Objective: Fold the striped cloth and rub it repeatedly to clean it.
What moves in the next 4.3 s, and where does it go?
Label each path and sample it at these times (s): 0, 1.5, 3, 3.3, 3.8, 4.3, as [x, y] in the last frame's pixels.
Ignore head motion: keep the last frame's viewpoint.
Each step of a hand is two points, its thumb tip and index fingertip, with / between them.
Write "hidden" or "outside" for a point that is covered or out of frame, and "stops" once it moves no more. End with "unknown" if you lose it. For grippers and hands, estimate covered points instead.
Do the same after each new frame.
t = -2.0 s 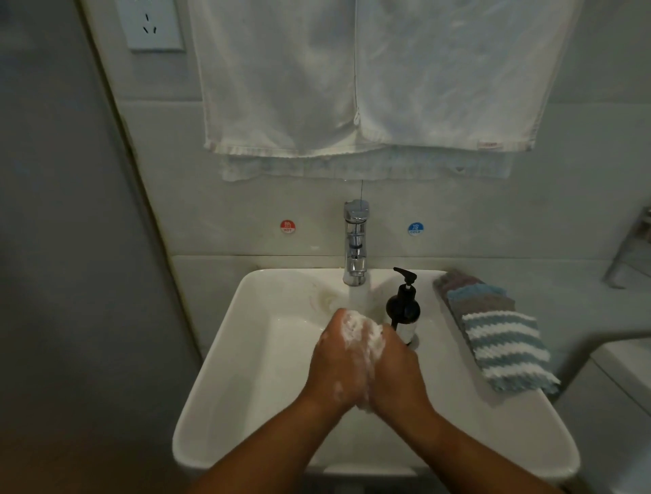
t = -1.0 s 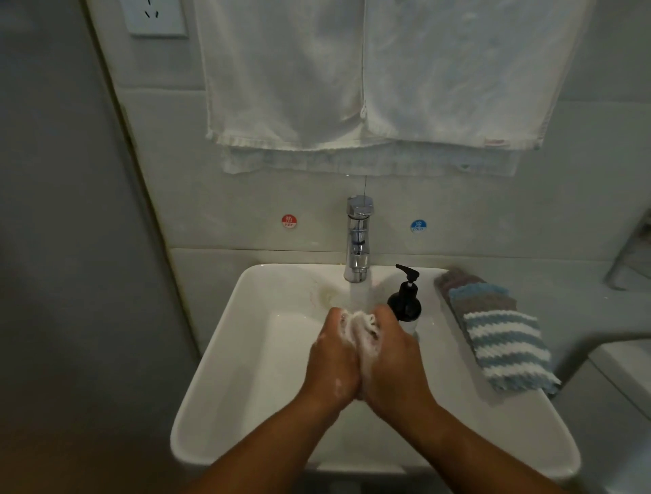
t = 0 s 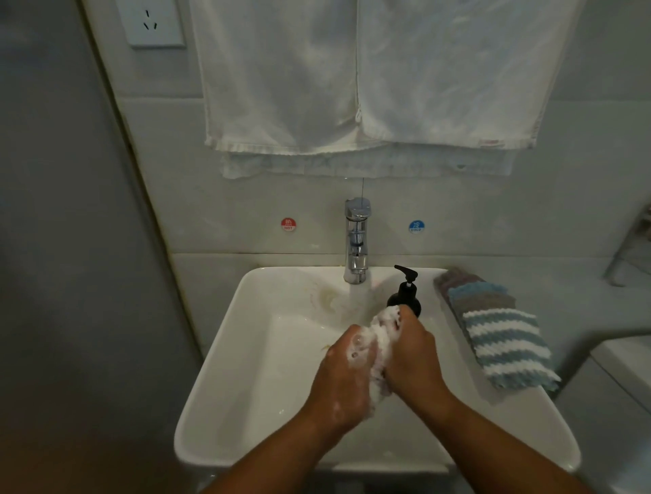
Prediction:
purple and white striped cloth: [376, 346] [356, 335] [362, 338] [371, 330] [358, 339] [349, 335]
left hand: [403, 362]/[382, 343] [343, 306]/[349, 317] [349, 312]/[356, 317] [357, 321]/[370, 332] [344, 311]/[352, 318] [328, 300]/[340, 306]
right hand: [380, 323]/[380, 320] [349, 344]/[346, 332] [349, 350]/[346, 350] [364, 316]/[365, 320] [344, 361]/[341, 348] [339, 360]/[338, 343]

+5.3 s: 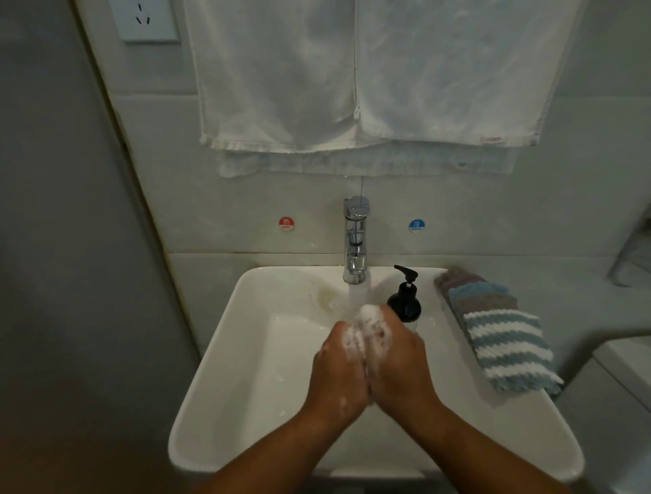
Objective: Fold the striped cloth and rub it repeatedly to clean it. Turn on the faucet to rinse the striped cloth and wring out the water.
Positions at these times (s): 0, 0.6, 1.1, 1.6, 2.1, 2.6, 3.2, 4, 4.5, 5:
purple and white striped cloth: [367, 336] [374, 335] [360, 322] [362, 334] [362, 334] [363, 335] [362, 338] [338, 327] [332, 327] [351, 322]
left hand: [364, 335]/[365, 338] [364, 312]/[362, 325] [358, 313]/[351, 299] [362, 323]/[354, 310] [361, 321]/[355, 309] [359, 323]/[356, 308] [363, 314]/[357, 309] [332, 300]/[334, 304] [328, 302]/[334, 303] [354, 306]/[356, 298]
right hand: [356, 337]/[358, 335] [365, 325]/[365, 330] [372, 285]/[384, 282] [355, 215]/[359, 211] [354, 202]/[356, 200] [353, 198]/[355, 196] [370, 302]/[378, 297] [340, 298]/[333, 297] [335, 304]/[327, 302] [367, 297]/[357, 309]

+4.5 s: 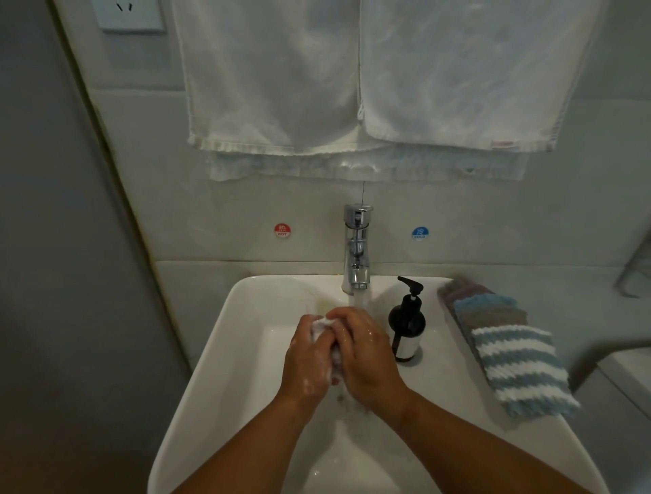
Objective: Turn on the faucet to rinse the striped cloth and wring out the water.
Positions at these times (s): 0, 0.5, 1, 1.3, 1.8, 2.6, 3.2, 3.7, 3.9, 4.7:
purple and white striped cloth: [332, 344] [352, 339] [372, 344] [358, 336] [351, 357] [354, 351] [350, 355] stops
left hand: [327, 317]/[333, 318] [355, 322]/[357, 313] [366, 304]/[372, 311] [351, 315]/[349, 315] [344, 325]/[346, 332] [342, 319]/[348, 321] [348, 338]/[344, 333] [344, 335]/[343, 331] [346, 327]/[351, 342] [343, 342]/[348, 337]
right hand: [336, 320]/[326, 317] [369, 312]/[358, 324] [376, 308]/[365, 328] [359, 318]/[357, 314] [352, 318]/[342, 342] [361, 318]/[353, 321] [349, 347]/[343, 338] [354, 336]/[348, 336] [356, 327]/[344, 339] [359, 327]/[349, 336]

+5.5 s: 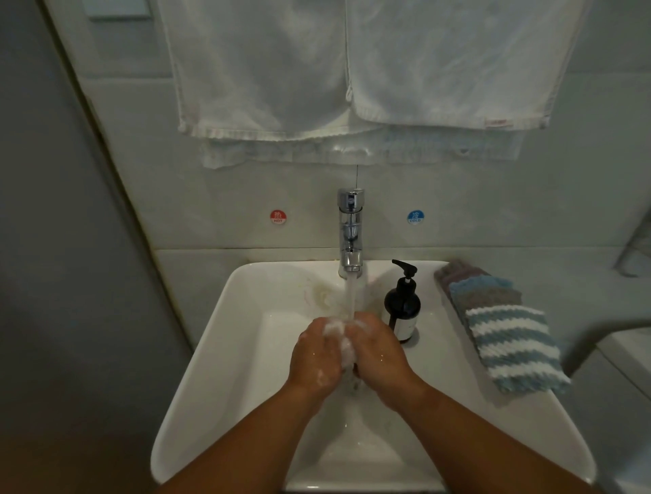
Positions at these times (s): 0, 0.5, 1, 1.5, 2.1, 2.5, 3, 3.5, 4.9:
purple and white striped cloth: [344, 341] [345, 342] [345, 342] [346, 325] [346, 339] [346, 326] [349, 327] [350, 343] [346, 341]
left hand: [342, 319]/[347, 323] [329, 309]/[345, 322] [342, 315]/[349, 325] [340, 314]/[337, 300] [329, 307]/[340, 313] [340, 310]/[340, 309] [346, 317]/[341, 306] [333, 306]/[344, 316] [346, 320]/[346, 324]
right hand: [343, 319]/[334, 333] [351, 305]/[335, 324] [343, 313]/[335, 332] [344, 313]/[344, 302] [352, 307]/[340, 315] [349, 309]/[335, 322] [354, 307]/[355, 304] [358, 303]/[344, 318] [342, 319]/[336, 335]

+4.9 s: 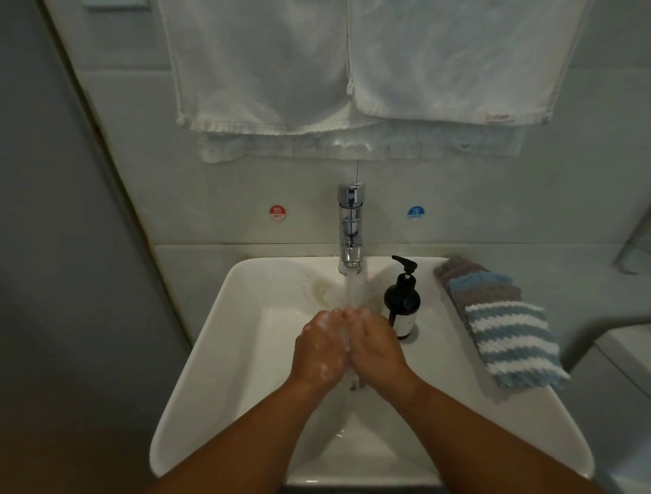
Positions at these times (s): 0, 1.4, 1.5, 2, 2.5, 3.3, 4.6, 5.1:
purple and white striped cloth: [346, 336] [346, 326] [349, 328] [345, 326] [345, 320] [347, 336] [347, 320] [347, 316]
left hand: [345, 315]/[346, 319] [341, 313]/[341, 300] [341, 309]/[344, 303] [337, 311]/[340, 302] [330, 306]/[337, 310] [340, 308]/[347, 321] [348, 313]/[335, 291] [340, 305]/[335, 293]
right hand: [341, 315]/[336, 331] [344, 310]/[340, 302] [351, 309]/[346, 306] [342, 315]/[344, 301] [345, 308]/[341, 303] [349, 301]/[334, 328] [346, 314]/[354, 293] [349, 308]/[352, 289]

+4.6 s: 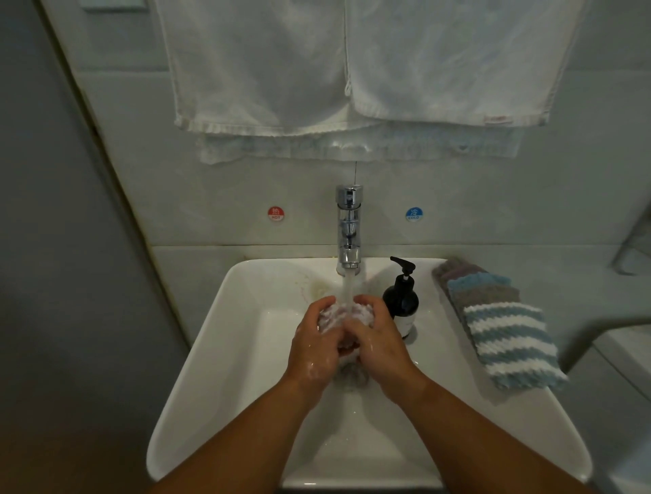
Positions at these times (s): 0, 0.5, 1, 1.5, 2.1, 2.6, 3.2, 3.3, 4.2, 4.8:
purple and white striped cloth: [346, 322] [345, 318] [347, 309] [355, 241] [347, 270] [342, 297] [337, 323] [338, 321] [337, 328] [337, 333]
left hand: [346, 314]/[334, 292] [338, 306]/[334, 294] [340, 300]/[344, 289] [338, 225]/[351, 221] [321, 248]/[336, 246] [328, 305]/[337, 313] [323, 309]/[321, 296] [327, 306]/[326, 299] [324, 309]/[339, 329] [323, 304]/[333, 309]
right hand: [345, 315]/[353, 294] [347, 309]/[350, 290] [343, 301]/[343, 295] [353, 232]/[359, 206] [341, 253]/[348, 217] [337, 305]/[329, 326] [346, 306]/[343, 296] [344, 306]/[340, 294] [346, 316]/[341, 328] [338, 309]/[333, 313]

